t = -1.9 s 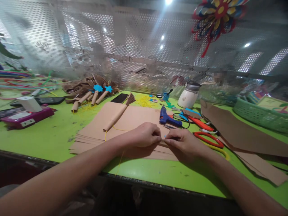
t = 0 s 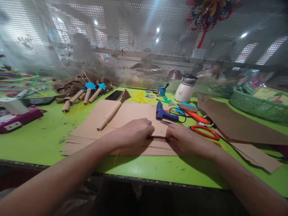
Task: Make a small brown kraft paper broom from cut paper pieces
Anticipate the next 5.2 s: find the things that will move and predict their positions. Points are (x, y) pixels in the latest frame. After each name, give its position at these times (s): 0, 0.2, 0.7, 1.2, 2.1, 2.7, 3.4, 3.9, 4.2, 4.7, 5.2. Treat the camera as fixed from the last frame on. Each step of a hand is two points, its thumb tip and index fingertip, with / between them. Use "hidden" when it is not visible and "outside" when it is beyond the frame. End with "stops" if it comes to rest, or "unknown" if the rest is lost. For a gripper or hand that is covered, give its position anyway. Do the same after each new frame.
folded brown kraft paper strip: (159, 137) (159, 137) (158, 138) (159, 130) (161, 132) (162, 131) (162, 134) (164, 128) (172, 128) (164, 130) (160, 136)
left hand: (150, 136)/(147, 139) (150, 137)/(147, 140) (150, 139)/(148, 141) (156, 132)/(154, 137) (155, 138)/(154, 141) (157, 133)/(156, 138) (163, 135)/(155, 142) (160, 132)/(155, 136) (163, 134)/(164, 138) (157, 122)/(160, 124) (157, 135)/(158, 139)
right hand: (170, 139)/(169, 142) (168, 141)/(169, 143) (169, 140)/(169, 144) (166, 135)/(164, 138) (165, 130)/(172, 137) (167, 127)/(175, 134) (165, 131)/(174, 139) (174, 118)/(171, 132) (171, 135)/(163, 128) (169, 135)/(167, 140) (163, 138)/(163, 143)

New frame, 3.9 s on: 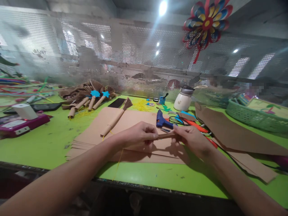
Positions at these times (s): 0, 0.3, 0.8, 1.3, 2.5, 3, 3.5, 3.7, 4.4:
folded brown kraft paper strip: (165, 136) (172, 136) (165, 137) (161, 143) (161, 146) stops
left hand: (161, 139)/(157, 143) (164, 141)/(165, 145) (159, 130)/(161, 132) (158, 143)/(159, 146) (158, 146)/(157, 150) (155, 146)/(153, 149) (156, 144)/(153, 147) (161, 144)/(156, 146) (154, 147)/(153, 147)
right hand: (174, 127)/(171, 139) (171, 142)/(164, 135) (169, 142)/(167, 147) (164, 145)/(164, 150) (167, 147)/(169, 152) (170, 148)/(171, 151) (169, 146)/(171, 150) (166, 146)/(168, 150) (170, 150)/(171, 153)

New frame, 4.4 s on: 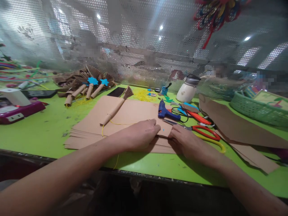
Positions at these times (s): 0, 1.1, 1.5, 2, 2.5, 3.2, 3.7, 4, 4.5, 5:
folded brown kraft paper strip: (163, 137) (157, 121) (160, 120) (163, 124) (163, 124) (163, 123) (162, 124) (162, 124) (164, 124) (163, 128)
left hand: (155, 138)/(154, 138) (159, 119)/(161, 129) (162, 123)/(159, 128) (163, 128)/(166, 132) (161, 128)/(164, 128) (162, 131)/(158, 132) (162, 130)/(159, 134) (164, 130)/(160, 135) unknown
right hand: (172, 141)/(172, 144) (167, 125)/(159, 123) (167, 124)/(163, 115) (166, 122)/(164, 123) (167, 124)/(168, 126) (168, 124)/(165, 120) (168, 122)/(165, 120) (168, 121)/(165, 120) (165, 127)/(161, 125) (165, 128)/(165, 131)

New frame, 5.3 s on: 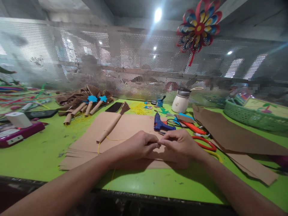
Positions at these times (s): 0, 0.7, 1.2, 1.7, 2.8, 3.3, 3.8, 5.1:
folded brown kraft paper strip: (159, 143) (159, 139) (157, 138) (157, 137) (154, 134) (147, 118) (121, 106) (135, 121)
left hand: (158, 145)/(155, 153) (155, 145)/(155, 148) (154, 145)/(154, 149) (154, 141)/(153, 147) (150, 136)/(147, 143) (141, 124)/(142, 129) (128, 119)/(128, 118) (136, 119)/(139, 121)
right hand: (160, 142)/(161, 145) (162, 139)/(163, 145) (159, 140)/(159, 145) (162, 137)/(166, 144) (164, 134)/(169, 139) (188, 113)/(185, 120) (195, 117)/(192, 118) (186, 114)/(190, 118)

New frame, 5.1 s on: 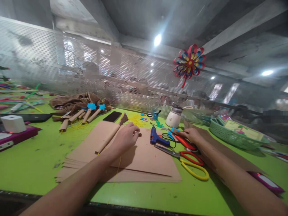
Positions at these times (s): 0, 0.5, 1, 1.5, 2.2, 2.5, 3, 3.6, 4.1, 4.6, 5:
square brown kraft paper piece: (181, 133) (167, 136) (152, 145) (152, 147) (155, 140) (153, 157) (155, 156) (155, 152) (155, 154) (155, 154) (154, 156)
left hand: (137, 132)/(140, 133) (145, 130)/(148, 136) (150, 141)/(144, 148) (151, 138)/(143, 148) (155, 141)/(155, 148) (155, 149)/(156, 154) (152, 146)/(153, 145) (152, 144)/(151, 143) (152, 146)/(154, 140) (151, 145)/(152, 143) (150, 137)/(152, 144)
right hand: (180, 130)/(183, 134) (169, 126)/(166, 126) (161, 138)/(160, 143) (162, 140)/(160, 146) (151, 154)/(148, 157) (160, 140)/(158, 141) (158, 146)/(157, 143) (159, 144)/(158, 140) (160, 145)/(160, 142) (160, 145)/(160, 142) (159, 147)/(158, 145)

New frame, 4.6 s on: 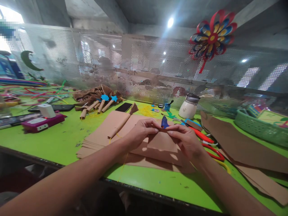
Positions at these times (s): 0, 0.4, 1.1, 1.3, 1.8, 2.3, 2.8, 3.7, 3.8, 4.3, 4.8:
square brown kraft paper piece: (162, 141) (161, 143) (161, 143) (161, 143) (162, 143) (163, 144) (164, 147) (165, 148) (166, 149) (162, 151) (164, 151)
left hand: (158, 132)/(160, 130) (158, 124)/(160, 132) (164, 134)/(160, 141) (164, 133)/(157, 143) (163, 134)/(161, 140) (162, 136)/(157, 140) (163, 140)/(157, 144) (164, 140)/(158, 145) (164, 140)/(161, 143) (160, 142)/(159, 145) (164, 142)/(161, 146)
right hand: (168, 133)/(169, 129) (167, 135)/(166, 133) (167, 136)/(163, 130) (166, 133)/(165, 136) (165, 132)/(167, 137) (166, 134)/(167, 138) (163, 135)/(166, 140) (163, 136)/(169, 141) stops

